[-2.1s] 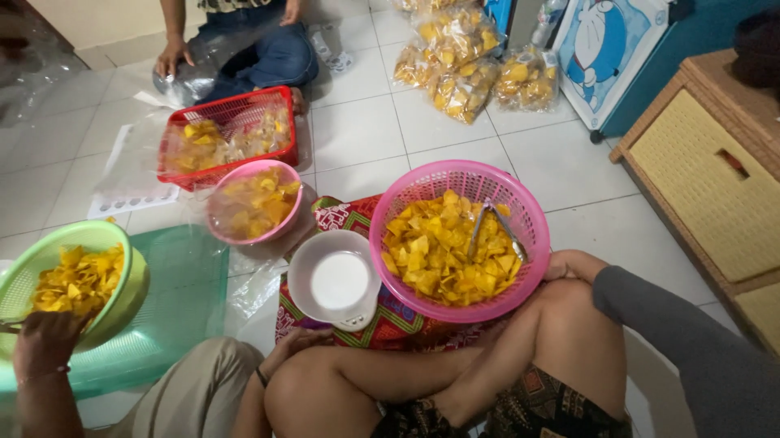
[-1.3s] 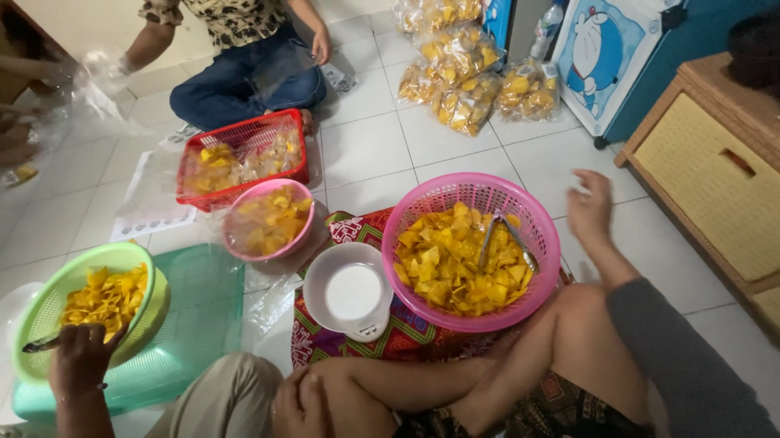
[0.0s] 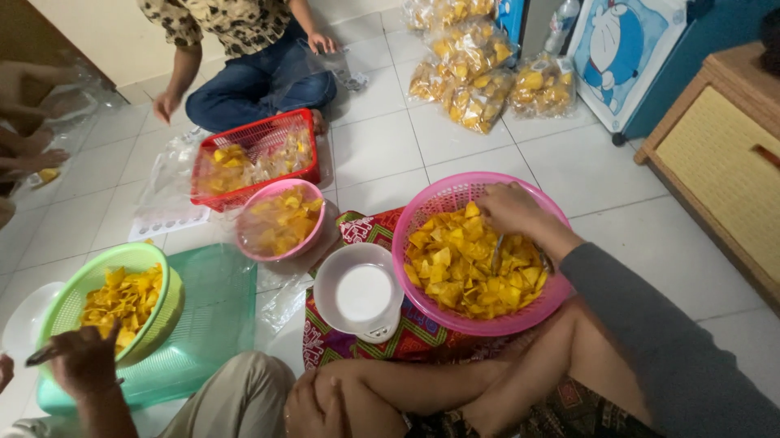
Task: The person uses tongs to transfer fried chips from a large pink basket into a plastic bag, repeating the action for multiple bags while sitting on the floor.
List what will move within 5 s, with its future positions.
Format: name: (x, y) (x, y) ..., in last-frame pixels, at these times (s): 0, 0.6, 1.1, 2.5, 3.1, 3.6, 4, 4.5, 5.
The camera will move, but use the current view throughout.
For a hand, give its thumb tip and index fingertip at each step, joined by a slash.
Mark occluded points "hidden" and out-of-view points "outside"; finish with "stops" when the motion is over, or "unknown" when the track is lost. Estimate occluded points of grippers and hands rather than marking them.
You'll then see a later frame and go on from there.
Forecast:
metal tongs: (509, 251) (509, 251) (509, 251) (509, 251) (509, 251) (494, 245) (472, 238) (470, 248) (450, 252)
small clear plastic bag: hidden (485, 191) (465, 184) (453, 362) (426, 362) (432, 362) (418, 386) (414, 379) (412, 381)
left hand: (114, 332)/(81, 332) (141, 305)/(108, 318) (92, 305)/(97, 292) (395, 359)/(398, 352) (406, 370)/(410, 367) (422, 379)/(423, 361) (406, 367)/(406, 388) (409, 368)/(412, 369) (401, 360)/(412, 367)
right hand: (491, 216)/(492, 220) (488, 198)/(480, 175) (473, 175)/(475, 184) (499, 348)/(501, 353) (494, 273)/(503, 255) (521, 265)/(495, 241) (495, 257)/(490, 252) (476, 274)/(482, 240) (457, 274)/(459, 237)

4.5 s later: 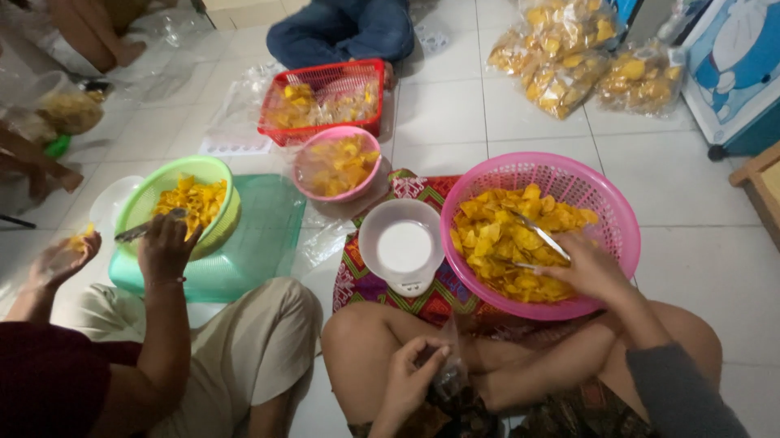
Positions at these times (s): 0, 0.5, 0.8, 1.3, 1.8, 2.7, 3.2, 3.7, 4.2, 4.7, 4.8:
metal tongs: (540, 248) (517, 247) (559, 262) hidden hidden (532, 367) (525, 365) (526, 357) (543, 354) (532, 360) (523, 364)
small clear plastic bag: (450, 363) (449, 364) (442, 343) (464, 295) (450, 288) (479, 307) (479, 312) (488, 315) (502, 320) (492, 326) (484, 325)
left hand: (447, 351)/(449, 352) (443, 341)/(452, 351) (433, 326)/(444, 311) (470, 325)/(463, 290) (448, 325)/(445, 292) (488, 356)/(491, 343) (486, 359)/(481, 368) (497, 390)/(481, 392) (487, 388)/(472, 392) (473, 357)/(479, 335) (480, 360)/(482, 328)
right hand: (535, 276)/(549, 242) (514, 270)/(524, 234) (551, 297)/(561, 276) unknown

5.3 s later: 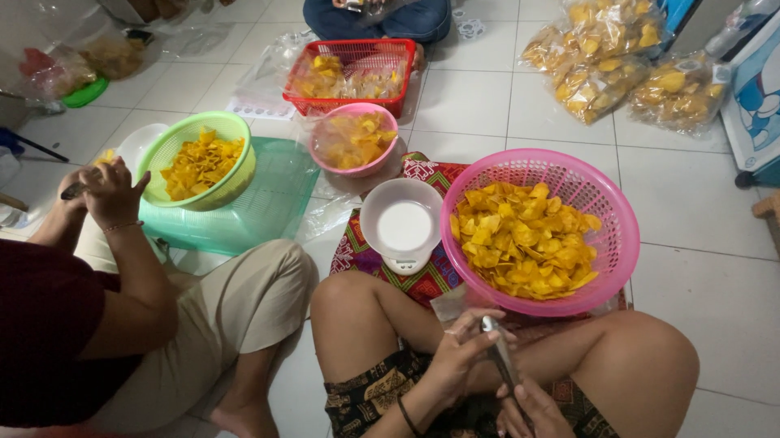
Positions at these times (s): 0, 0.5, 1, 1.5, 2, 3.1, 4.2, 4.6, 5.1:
metal tongs: (502, 361) (488, 360) (483, 375) (481, 356) (484, 353) (496, 352) (521, 336) (522, 339) (512, 351)
small clear plastic bag: (466, 319) (437, 301) (408, 293) (425, 298) (434, 299) (449, 313) (473, 274) (472, 261) (483, 262)
left hand: (498, 333)/(501, 317) (460, 302)/(463, 288) (429, 288)/(429, 275) (454, 299)/(453, 287) (466, 308)/(465, 297) (483, 315)/(498, 313) (495, 326)/(492, 304) (460, 283)/(462, 284) (474, 296)/(468, 299)
right hand: (520, 387)/(497, 393) (509, 390)/(488, 395) (501, 401)/(493, 400) (505, 391)/(494, 394) (505, 388)/(494, 390) (512, 381)/(500, 377) (534, 362)/(512, 365) (534, 359)/(504, 360) (529, 372)/(501, 376)

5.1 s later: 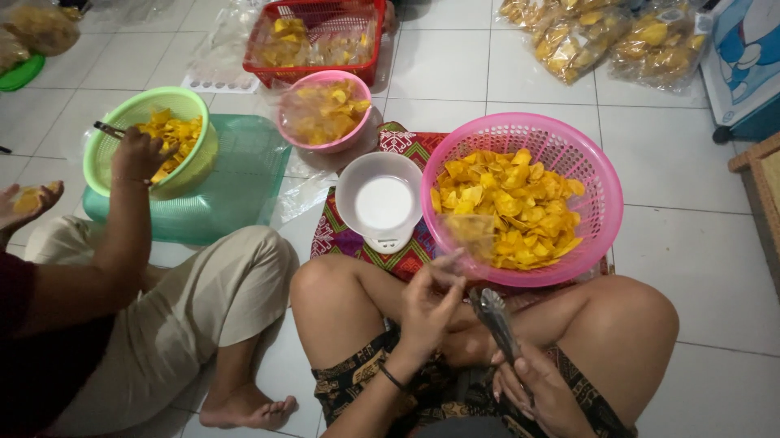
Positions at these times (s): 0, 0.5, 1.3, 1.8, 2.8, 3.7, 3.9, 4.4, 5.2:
metal tongs: (501, 335) (513, 322) (519, 316) (515, 309) (481, 336) (504, 315) (496, 323) (503, 323) (484, 331)
small clear plastic bag: (468, 246) (486, 230) (491, 260) (489, 274) (428, 273) (422, 253) (423, 252) (451, 284) (460, 313)
left hand: (460, 282)/(454, 285) (480, 319)/(469, 324) (504, 359)/(511, 346) (499, 360)/(503, 347) (446, 291)/(453, 281) (398, 212)/(402, 196) (401, 216)/(403, 199) (498, 294)/(488, 286) (472, 302)/(476, 291)
right hand: (519, 355)/(490, 360) (529, 341)/(498, 349) (531, 341)/(506, 328) (528, 340)/(516, 310) (495, 359)/(493, 351) (517, 340)/(510, 323) (512, 345)/(506, 329) (513, 345)/(514, 325) (504, 357)/(498, 328)

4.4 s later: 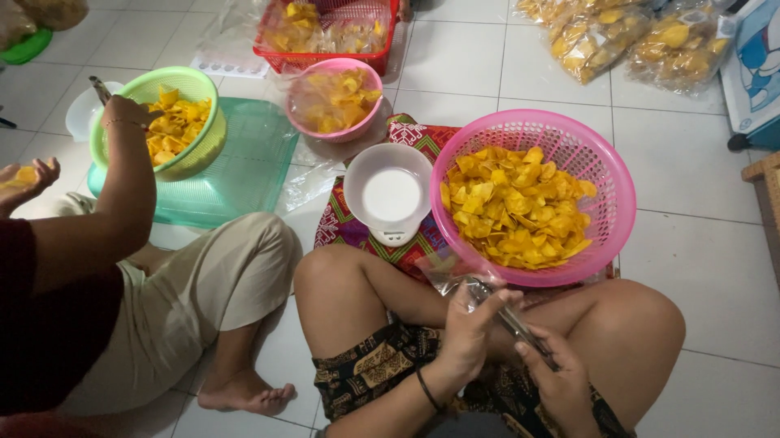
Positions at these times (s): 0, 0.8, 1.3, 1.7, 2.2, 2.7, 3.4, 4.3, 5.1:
metal tongs: (512, 324) (491, 330) (484, 331) (483, 336) (489, 328) (488, 328) (495, 323) (494, 337) (499, 370)
small clear plastic bag: (463, 282) (469, 311) (465, 313) (468, 319) (474, 314) (467, 310) (476, 312) (480, 322) (492, 374)
left hand: (511, 294)/(501, 286) (483, 301)/(486, 290) (462, 299)/(465, 290) (471, 316)/(479, 309) (429, 294)/(449, 296) (448, 299)/(449, 286) (458, 304)/(455, 288) (484, 320)/(475, 312) (486, 383)/(485, 357)
right hand: (521, 346)/(523, 326) (511, 358)/(506, 328) (496, 356)/(496, 325) (501, 358)/(497, 330) (508, 356)/(504, 330) (504, 354)/(504, 325) (512, 354)/(511, 324) (509, 360)/(507, 326) (500, 380)/(494, 360)

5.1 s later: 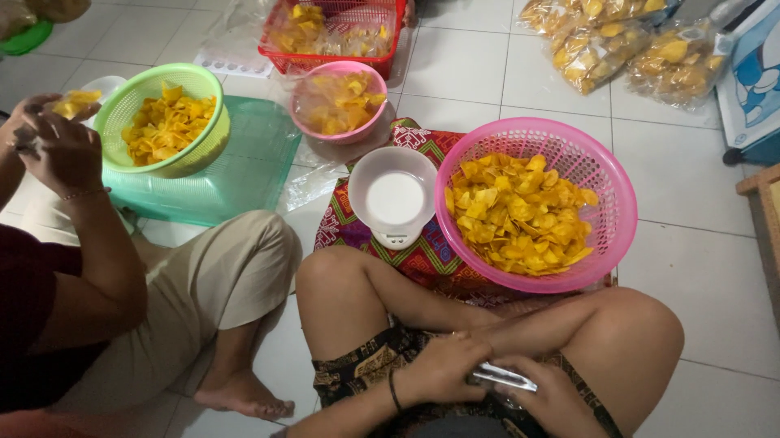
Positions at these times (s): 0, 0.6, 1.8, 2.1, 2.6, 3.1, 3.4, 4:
metal tongs: (497, 376) (501, 340) (539, 192) (556, 187) (604, 167) (560, 190) (562, 184) (633, 159)
small clear plastic bag: (490, 380) (493, 341) (472, 169) (477, 166) (469, 160) stops
left hand: (484, 389)/(484, 363) (484, 350)/(480, 334) (475, 187)/(471, 183) (475, 187)/(472, 185) (469, 183)/(464, 183) (467, 183)/(464, 187) stops
right hand: (498, 386)/(492, 366) (506, 349)/(494, 323) (516, 206)/(526, 178) (531, 198)/(536, 176) (587, 168)/(606, 149) (533, 207)/(544, 186) (538, 196)/(546, 186) (622, 152)/(631, 151)

